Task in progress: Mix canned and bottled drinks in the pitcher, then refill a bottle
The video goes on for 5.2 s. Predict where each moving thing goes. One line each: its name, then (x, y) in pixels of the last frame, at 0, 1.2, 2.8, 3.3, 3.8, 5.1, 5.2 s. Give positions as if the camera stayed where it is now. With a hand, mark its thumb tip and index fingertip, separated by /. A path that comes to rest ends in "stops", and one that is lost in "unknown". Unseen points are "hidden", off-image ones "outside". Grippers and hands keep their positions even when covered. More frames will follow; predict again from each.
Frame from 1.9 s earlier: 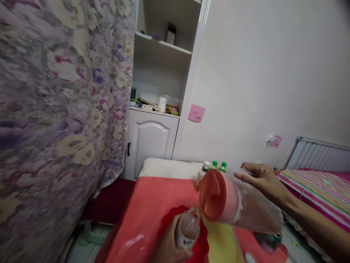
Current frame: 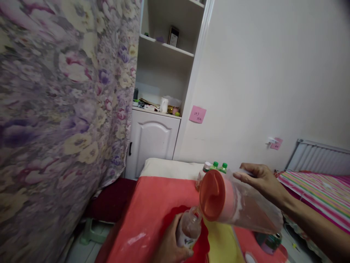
clear pitcher with orange lid: (241, 204) (238, 207) (230, 208) (236, 210) stops
white bottle cap: (250, 258) (250, 258) (250, 258) (250, 258) (256, 257) (216, 231) (212, 229)
left hand: (187, 257)/(191, 217) (187, 256)/(191, 216) (191, 244)/(185, 211) (190, 244)/(184, 213) unknown
right hand: (233, 172)/(248, 183) (231, 174)/(247, 185) (255, 207)/(255, 221) (252, 214)/(247, 214) (250, 262)/(247, 249) unknown

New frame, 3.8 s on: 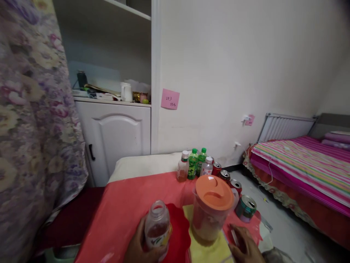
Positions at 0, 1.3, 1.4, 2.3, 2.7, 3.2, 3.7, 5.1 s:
clear plastic bottle with white label: hidden (159, 236) (160, 236) (164, 239) (165, 240) (166, 240) (166, 240) (162, 243)
white bottle cap: (235, 237) (191, 236) (186, 235) (177, 222) (172, 223) (167, 227) hidden (163, 225)

